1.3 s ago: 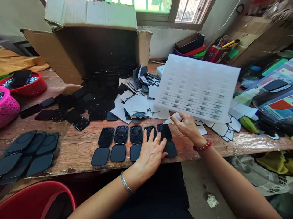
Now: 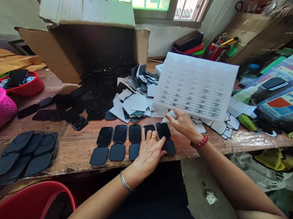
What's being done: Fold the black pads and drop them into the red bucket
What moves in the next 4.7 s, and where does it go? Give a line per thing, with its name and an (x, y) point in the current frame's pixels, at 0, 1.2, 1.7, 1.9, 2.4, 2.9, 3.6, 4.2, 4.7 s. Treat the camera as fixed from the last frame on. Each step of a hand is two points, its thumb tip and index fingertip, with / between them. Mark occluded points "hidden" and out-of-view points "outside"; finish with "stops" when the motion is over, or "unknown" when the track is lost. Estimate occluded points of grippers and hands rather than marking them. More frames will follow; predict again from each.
small translucent glue bottle: (171, 115) (159, 119) (156, 126) (151, 121) (165, 119) (146, 119) (139, 124) (148, 118) (129, 118)
left hand: (165, 151)/(165, 138) (152, 154)/(150, 138) (151, 154)/(150, 138) (151, 154)/(150, 138) (148, 153)/(146, 136) (139, 154)/(136, 140) (138, 154)/(136, 139) (137, 154)/(134, 139) (121, 155)/(119, 142)
right hand: (167, 115)/(170, 118) (155, 117)/(159, 121) (152, 125)/(157, 129) (148, 121)/(152, 124) (161, 116)/(166, 121) (142, 116)/(149, 121) (135, 124)/(141, 127) (143, 117)/(150, 121) (125, 117)/(132, 121)

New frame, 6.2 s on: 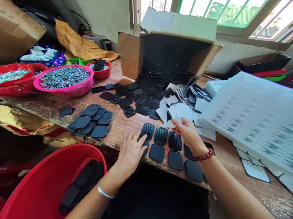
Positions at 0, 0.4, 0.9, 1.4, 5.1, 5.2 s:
small translucent glue bottle: (174, 123) (161, 119) (155, 123) (160, 116) outside outside
right hand: (172, 119)/(176, 126) (158, 116)/(165, 122) (152, 123)/(157, 126) (156, 117)/(162, 119) (224, 113)/(223, 114) (230, 111)/(230, 113)

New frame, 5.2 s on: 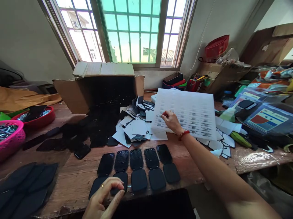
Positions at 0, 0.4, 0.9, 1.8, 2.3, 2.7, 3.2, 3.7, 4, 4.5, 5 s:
thin silver ring: (163, 116) (164, 146) (163, 149) stops
thin silver ring: hidden hidden hidden hidden (160, 120) (150, 154) stops
thin silver ring: hidden hidden hidden hidden hidden hidden hidden (173, 119) (171, 117) (135, 155) (136, 155)
right hand: (162, 115)/(162, 117) (164, 139)/(166, 141) (164, 145)/(163, 146) (166, 138)/(165, 139) (161, 120)/(161, 122) (150, 148)/(150, 150) (156, 152)/(151, 155) (172, 120)/(170, 120) (174, 116)/(173, 117) (137, 148)/(136, 151) (141, 154)/(136, 157)

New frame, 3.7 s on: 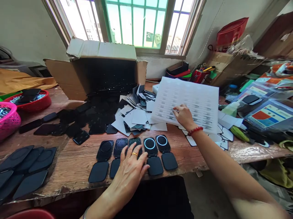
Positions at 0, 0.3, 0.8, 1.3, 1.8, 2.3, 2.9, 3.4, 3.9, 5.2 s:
thin silver ring: (175, 110) (174, 107) (134, 144) stops
thin silver ring: hidden hidden hidden hidden (172, 117) (169, 117) (119, 144) stops
thin silver ring: hidden hidden hidden hidden hidden hidden hidden hidden (170, 119) (106, 148)
left hand: (145, 164)/(147, 154) (130, 161)/(132, 153) (132, 164)/(133, 153) (134, 162)/(134, 154) (126, 162)/(127, 153) (115, 163)/(116, 155) (118, 167)/(118, 154) (121, 164)/(120, 155) (110, 165)/(110, 155) (105, 170)/(104, 157)
right hand: (174, 111)/(172, 111) (177, 107)/(175, 108) (136, 137)/(135, 139) (140, 143)/(135, 145) (171, 117)/(170, 118) (174, 117)/(174, 118) (125, 137)/(122, 139) (126, 142)/(123, 146) (166, 119)/(165, 121) (109, 141)/(108, 146)

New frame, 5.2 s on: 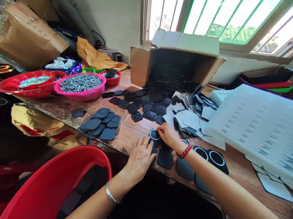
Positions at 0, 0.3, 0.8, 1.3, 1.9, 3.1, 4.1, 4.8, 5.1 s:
black square cover with embossed circle: hidden hidden hidden hidden hidden (169, 165) (178, 165) (175, 167) (172, 171)
black square cover with embossed circle: hidden hidden hidden hidden hidden (163, 147) (175, 147) (172, 147) (159, 136)
white backing sheet: hidden hidden hidden hidden hidden hidden hidden (179, 157) (165, 149)
left hand: (153, 154)/(154, 142) (153, 154)/(154, 142) (155, 150)/(155, 141) (181, 169)/(184, 165) (171, 179)/(176, 179) (174, 158)/(175, 151) (185, 153)/(181, 149) (172, 149)/(177, 150) (161, 138)/(164, 140)
right hand: (159, 130)/(157, 133) (161, 136)/(158, 139) (181, 146)/(177, 148) (235, 170)/(228, 167) (191, 123)/(189, 126) (176, 160)/(176, 151) (188, 159)/(184, 160) (187, 164)/(181, 166) (189, 183)/(183, 189)

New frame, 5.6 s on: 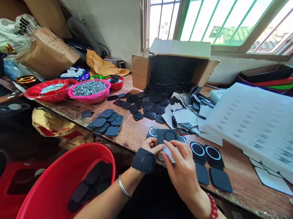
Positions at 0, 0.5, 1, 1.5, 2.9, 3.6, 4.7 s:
black hinged folding pad: (151, 137) (151, 137) (151, 137) (151, 137) (151, 137) (146, 135) (161, 156)
black square cover with embossed circle: (144, 161) (146, 177) hidden hidden (146, 192) (140, 150) (142, 159)
black square cover with embossed circle: (168, 136) (174, 153) hidden hidden (169, 162) (175, 142) (180, 152)
white backing sheet: (168, 154) (175, 169) (215, 197) hidden hidden hidden hidden
left hand: (168, 147)/(160, 143) (177, 159)/(172, 157) (201, 181)/(187, 175) (229, 204)/(217, 196) (168, 163)/(171, 160) (147, 142)/(146, 128) (172, 155)/(170, 151)
right hand: (166, 150)/(162, 144) (180, 151)/(177, 154) (260, 206)/(253, 208) unknown

